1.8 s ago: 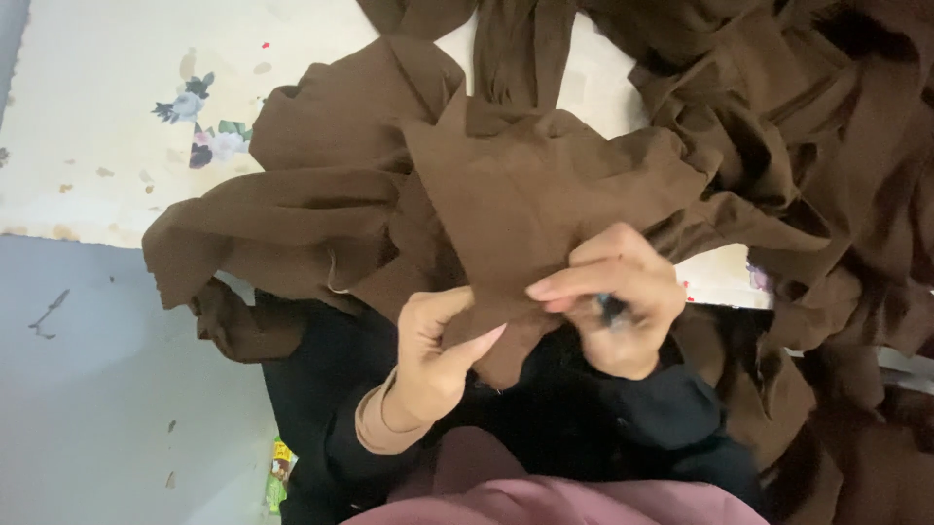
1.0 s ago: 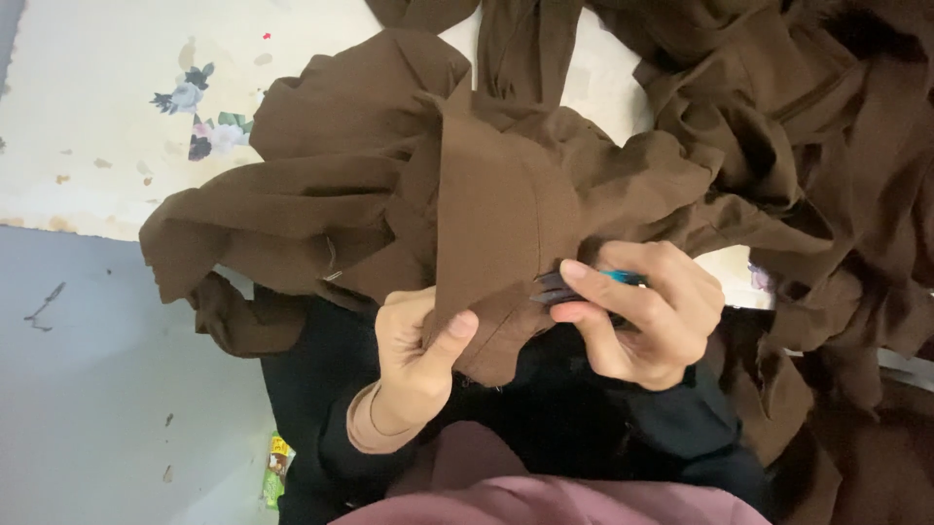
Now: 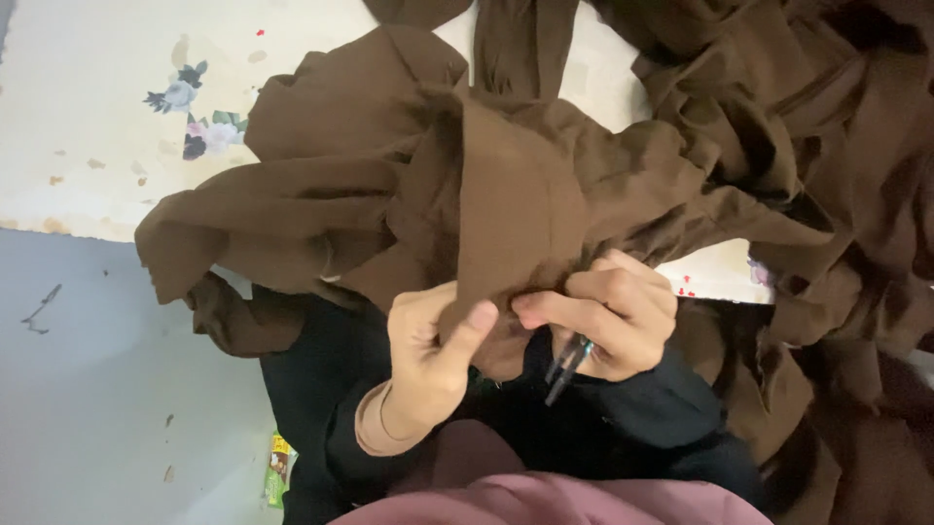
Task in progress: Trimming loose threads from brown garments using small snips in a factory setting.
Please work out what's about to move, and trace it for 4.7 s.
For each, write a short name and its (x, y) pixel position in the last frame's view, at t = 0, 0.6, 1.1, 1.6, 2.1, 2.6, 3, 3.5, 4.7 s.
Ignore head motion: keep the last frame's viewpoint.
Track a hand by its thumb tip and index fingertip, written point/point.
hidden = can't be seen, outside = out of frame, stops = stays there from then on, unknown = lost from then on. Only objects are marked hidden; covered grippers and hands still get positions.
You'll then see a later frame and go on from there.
brown collared shirt: (438, 197) (438, 198) (435, 200) (441, 189) (439, 195) (440, 191) (446, 192) (442, 193) (459, 193)
teal-handled thread snips: (571, 362) (596, 281) (615, 320) (597, 302) (588, 355) (632, 343) (572, 314) (566, 312) (561, 344)
left hand: (488, 300)/(459, 349) (467, 293)/(427, 338) (468, 290)/(426, 333) (516, 280)/(496, 282) (469, 280)/(465, 316) (480, 294)/(442, 331) (483, 300)/(474, 317) (483, 298)/(468, 323) (482, 285)/(468, 318)
right hand: (558, 319)/(524, 307) (573, 296)/(591, 272) (551, 352)/(613, 269) (531, 271)/(545, 282) (516, 343)/(532, 291) (610, 404)/(608, 305) (558, 328)/(566, 304) (556, 324)/(561, 307) (538, 285)/(524, 292)

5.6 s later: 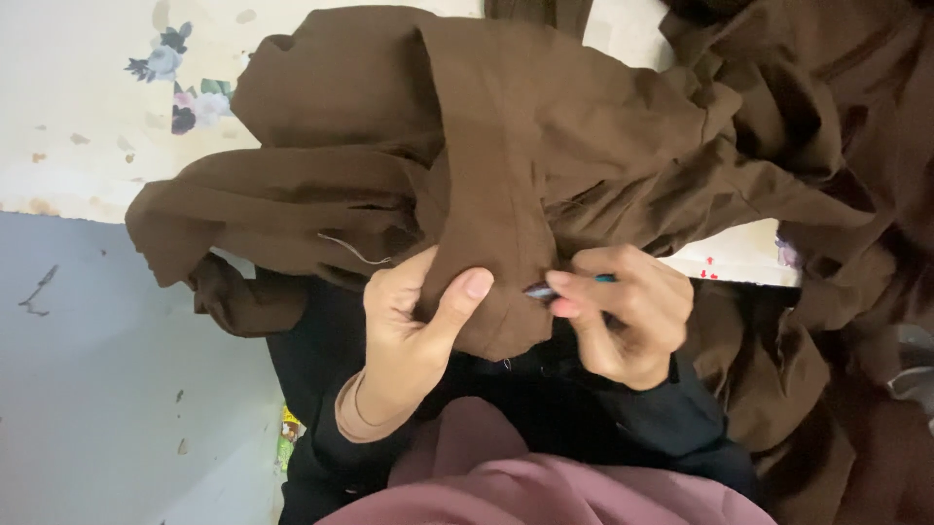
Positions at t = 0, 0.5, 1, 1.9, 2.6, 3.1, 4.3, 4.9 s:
brown collared shirt: (445, 172) (411, 167) (349, 265) (480, 98) (494, 109) (456, 88) (398, 94) (389, 58)
teal-handled thread snips: (566, 286) (787, 160) outside (828, 24) hidden hidden outside (645, 173)
left hand: (479, 277)/(482, 282) (499, 274)/(412, 268) (549, 147)/(545, 83) (565, 75)/(554, 79) (504, 112)/(508, 63) (389, 86)/(339, 159) (406, 144)/(445, 246) (410, 161)/(499, 124)
right hand: (551, 292)/(546, 276) (661, 145)/(674, 146) (542, 53)/outside (538, 27)/(551, 7) unknown

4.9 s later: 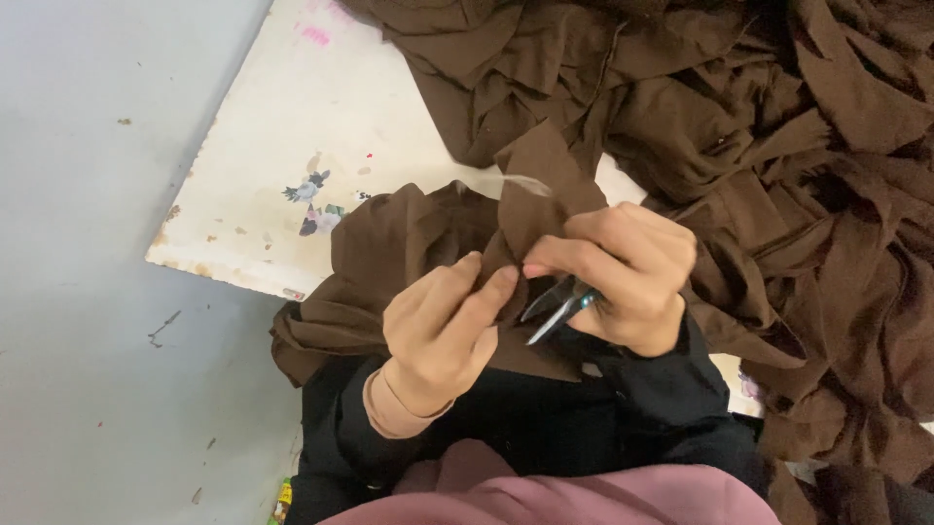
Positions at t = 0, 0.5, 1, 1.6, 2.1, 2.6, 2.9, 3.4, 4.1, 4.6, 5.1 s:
brown collared shirt: (467, 248) (457, 252) (482, 264) (497, 276) (511, 273) (508, 276) (508, 277) (486, 280) (458, 274) stops
teal-handled thread snips: (562, 306) (726, 345) (722, 343) (884, 405) (857, 449) (836, 481) (682, 410) (556, 444) (605, 442) (546, 361) (528, 360)
left hand: (467, 286)/(509, 275) (504, 303)/(491, 328) (519, 332)/(494, 371) (537, 353)/(509, 386) (531, 345)/(519, 368) (520, 344)/(510, 374) (527, 351)/(526, 356) (523, 383)/(492, 313) (484, 373)/(464, 280) (483, 381)/(470, 288) (483, 385)/(470, 293)
right hand: (535, 293)/(530, 258) (658, 373)/(650, 349) (684, 358)/(679, 254) (803, 383)/(783, 397) outside/(894, 439) outside (636, 361)/(612, 342) (559, 411)/(538, 382) (568, 463)/(563, 421) (524, 374)/(533, 350) (510, 375)/(517, 349)

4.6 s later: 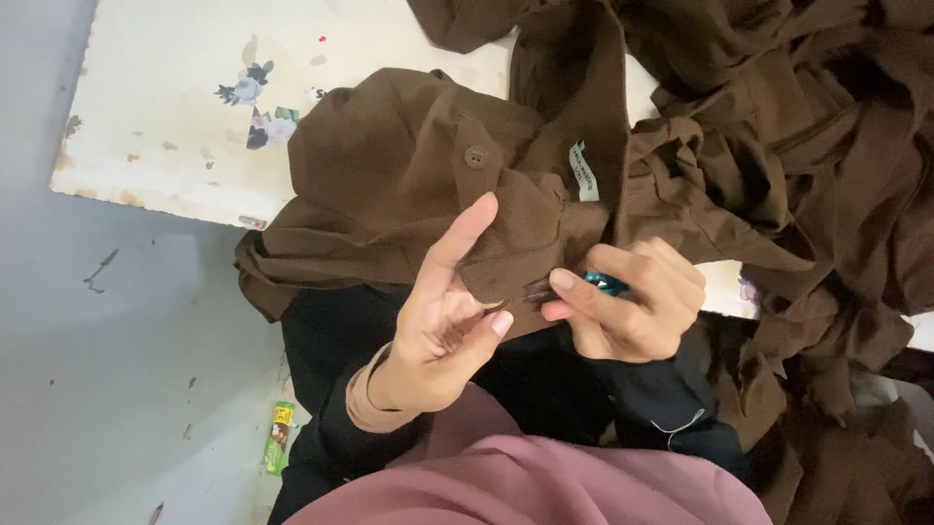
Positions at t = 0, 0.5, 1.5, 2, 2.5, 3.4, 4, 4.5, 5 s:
brown collared shirt: (470, 187) (465, 190) (461, 201) (437, 222) (528, 137) (461, 196) (488, 191) (490, 188) (484, 197)
teal-handled thread snips: (576, 287) (560, 289) (553, 352) (576, 283) outside (596, 320) (575, 262) (597, 254) (662, 258)
left hand: (506, 316)/(484, 205) (505, 321)/(486, 211) (485, 319)/(453, 207) (417, 316)/(391, 275) (445, 105)/outside (417, 253)/(370, 222) (474, 285)/(423, 259) (519, 258)/(514, 236) (529, 321)/(478, 297)
right hand: (550, 304)/(562, 276) (538, 308)/(548, 277) (513, 300)/(515, 283) (534, 306)/(526, 230) (886, 248)/(884, 283) (558, 293)/(562, 276) (550, 262)/(553, 256) (571, 249)/(559, 239) (631, 230)/(622, 226)

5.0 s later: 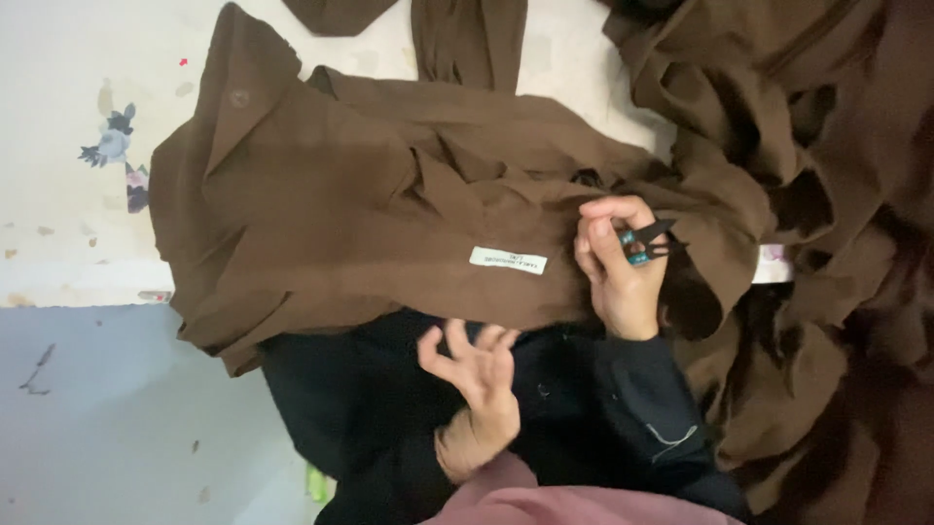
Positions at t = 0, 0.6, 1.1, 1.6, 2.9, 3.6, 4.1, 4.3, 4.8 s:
brown collared shirt: (409, 211) (398, 229) (410, 229) (402, 237) (399, 237) (404, 233) (399, 204) (394, 207) (403, 232)
teal-handled thread snips: (642, 244) (667, 293) (625, 336) (638, 399) (578, 339) (621, 338) (603, 247) (634, 240) (664, 380)
left hand: (501, 343)/(435, 327) (467, 298)/(460, 263) (524, 332)/(527, 305) (496, 329)/(500, 305) (500, 341)/(487, 309) (503, 337)/(486, 310) (470, 291)/(396, 268) (555, 320)/(554, 294) (459, 385)/(485, 387)
right hand: (597, 215)/(586, 210) (635, 254)/(630, 231) (591, 295)/(590, 272) (582, 370)/(594, 309) (564, 355)/(588, 325) (568, 331)/(572, 324) (564, 219)/(557, 189) (590, 225)/(579, 197) (606, 320)/(596, 309)

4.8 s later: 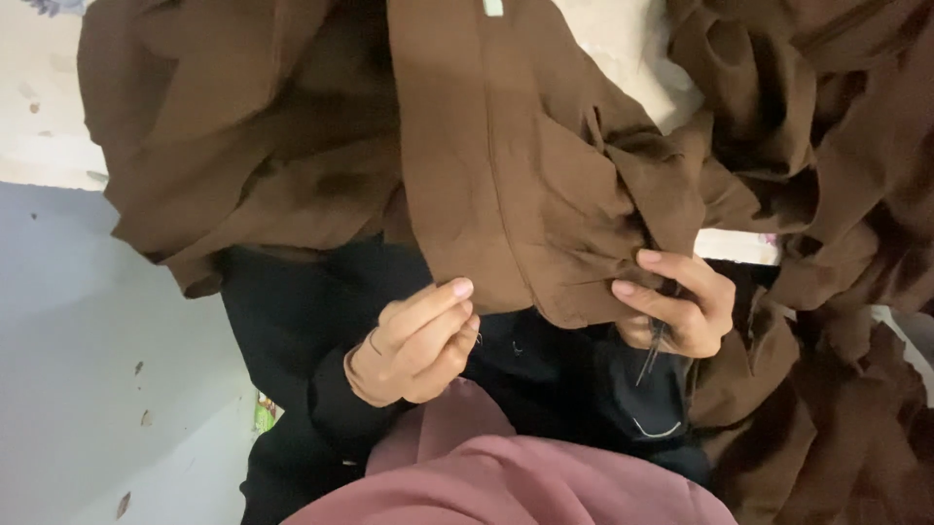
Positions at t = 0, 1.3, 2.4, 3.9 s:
brown collared shirt: (409, 146) (368, 146) (368, 144) (380, 143)
teal-handled thread snips: (655, 338) (767, 336) (678, 287) (595, 297)
left hand: (453, 317)/(480, 322) (538, 304)/(553, 300) (553, 312)/(560, 302) (572, 328)/(558, 338)
right hand: (606, 273)/(597, 261) (687, 284)/(720, 225) (623, 331)/(644, 235) (598, 306)/(619, 292)

